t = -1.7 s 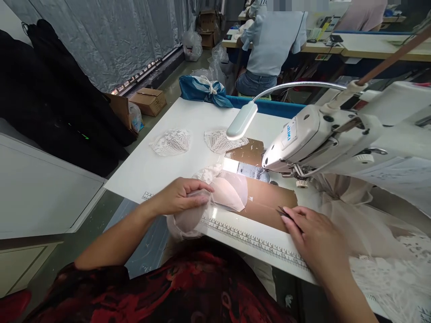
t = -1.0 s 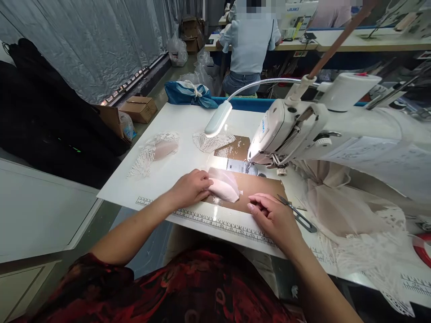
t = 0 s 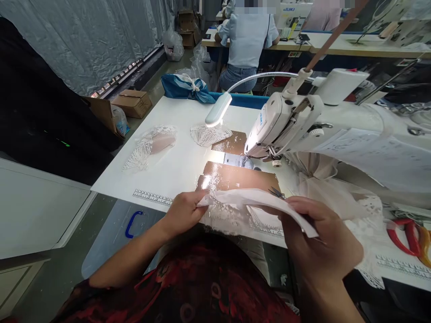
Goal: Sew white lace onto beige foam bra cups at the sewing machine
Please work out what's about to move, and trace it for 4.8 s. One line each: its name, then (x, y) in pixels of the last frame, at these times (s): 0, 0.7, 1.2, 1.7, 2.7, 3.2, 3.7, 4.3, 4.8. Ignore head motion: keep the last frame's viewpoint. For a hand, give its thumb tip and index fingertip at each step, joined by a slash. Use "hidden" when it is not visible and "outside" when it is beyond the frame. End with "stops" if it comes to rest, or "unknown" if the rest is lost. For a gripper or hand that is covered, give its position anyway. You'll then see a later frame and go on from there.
beige bra cup with white lace: (249, 208) (230, 228) (223, 222) (223, 220) (227, 224) (240, 214) (243, 202) (237, 197) (234, 195)
left hand: (213, 207)/(212, 215) (220, 222)/(215, 224) (221, 201)/(205, 214) (224, 209)/(215, 218) (231, 208)/(226, 219) (227, 210)/(238, 201) (228, 206)/(235, 199) (226, 207)/(231, 200) (227, 209)/(227, 190)
right hand: (277, 209)/(275, 204) (234, 217)/(240, 211) (233, 224)/(238, 224) (232, 217)/(231, 216) (232, 212)/(233, 217) (252, 196)/(251, 197) (266, 189)/(265, 186) (259, 186)/(261, 185) (255, 186)/(257, 186)

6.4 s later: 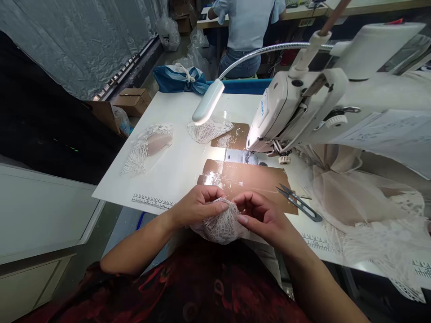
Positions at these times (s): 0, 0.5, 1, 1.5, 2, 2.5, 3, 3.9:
beige bra cup with white lace: (220, 223) (224, 221) (192, 156) (219, 165) (222, 170) (225, 164) (225, 158) (211, 164)
left hand: (231, 206)/(225, 209) (236, 209)/(231, 207) (208, 150)/(202, 158) (246, 178)/(239, 180) (245, 169)/(248, 168) (243, 165)/(248, 161) (238, 159)/(243, 152) (136, 144)/(133, 147)
right hand: (235, 214)/(233, 206) (238, 205)/(240, 212) (266, 188)/(261, 187) (255, 175)/(244, 176) (258, 177)/(246, 173) (260, 174)/(247, 168) (259, 176)/(245, 167) (256, 174)/(246, 168)

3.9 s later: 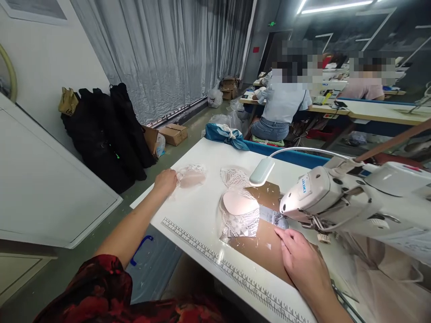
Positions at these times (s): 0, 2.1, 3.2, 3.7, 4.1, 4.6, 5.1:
beige bra cup with white lace: (190, 177) hidden (263, 322) (265, 301) (257, 290) stops
beige bra cup with white lace: (239, 213) (202, 189) stops
left hand: (183, 174)/(179, 175) (202, 191)/(200, 178) (252, 306)/(260, 249) (252, 293)/(255, 284) (243, 252)/(244, 261) (264, 288)/(254, 278) (267, 276)/(263, 269)

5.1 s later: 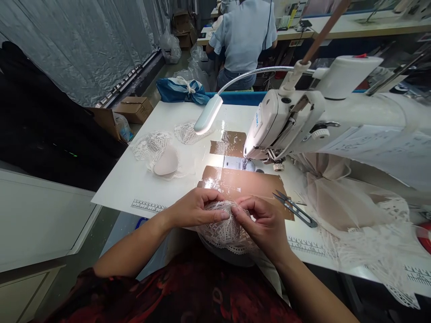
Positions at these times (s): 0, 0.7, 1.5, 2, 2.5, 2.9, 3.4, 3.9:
beige bra cup with white lace: (226, 230) (196, 177) (225, 170) (227, 164) (226, 163) (226, 196) stops
left hand: (229, 217)/(229, 212) (189, 154)/(188, 163) (244, 179)/(244, 180) (241, 173)/(245, 171) (237, 170)/(243, 162) (235, 190)/(247, 188) (234, 181)/(228, 174) (228, 173)/(223, 170)
right hand: (234, 207)/(238, 214) (266, 191)/(264, 191) (252, 186)/(242, 184) (255, 184)/(242, 174) (257, 185)/(243, 177) (255, 186)/(241, 181) (253, 188)/(240, 187) (254, 189)/(241, 186)

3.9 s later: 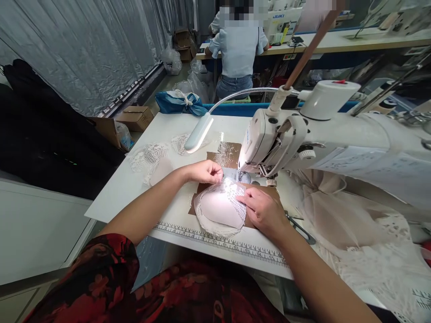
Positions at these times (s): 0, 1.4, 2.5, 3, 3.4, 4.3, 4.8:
beige bra cup with white lace: (220, 207) (229, 216) (225, 195) (223, 197) (218, 195) stops
left hand: (222, 187)/(217, 184) (235, 202)/(241, 194) (233, 200)/(228, 199) (229, 199)/(230, 198) (228, 203)/(239, 203) (229, 204)/(240, 203) (226, 203)/(238, 195)
right hand: (249, 202)/(236, 199) (255, 200)/(242, 189) (256, 198)/(244, 192) (249, 207)/(238, 205) (257, 218)/(240, 207) (257, 214)/(242, 203) (255, 212)/(242, 207)

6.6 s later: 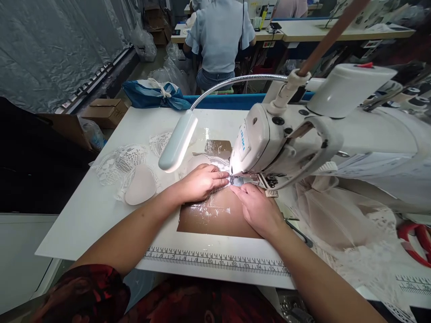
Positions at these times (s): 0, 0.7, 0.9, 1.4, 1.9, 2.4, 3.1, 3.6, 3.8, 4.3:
beige bra cup with white lace: (209, 173) (208, 203) (209, 202) (212, 202) (211, 205) (213, 207) (213, 199) (213, 189) (212, 184) (210, 178)
left hand: (216, 186)/(231, 183) (221, 192)/(222, 186) (224, 193)/(228, 188) (229, 194)/(231, 187) (223, 202)/(214, 201) (226, 204)/(230, 193) (219, 199)/(232, 190) (221, 196)/(232, 191) (225, 197)/(232, 188) (222, 191)/(228, 182)
right hand: (247, 198)/(231, 186) (243, 198)/(231, 189) (243, 200)/(230, 193) (244, 202)/(230, 197) (244, 206)/(229, 199) (245, 202)/(230, 197) (242, 199)/(231, 192) (242, 198)/(230, 189) (243, 198)/(231, 189) (241, 195)/(231, 186)

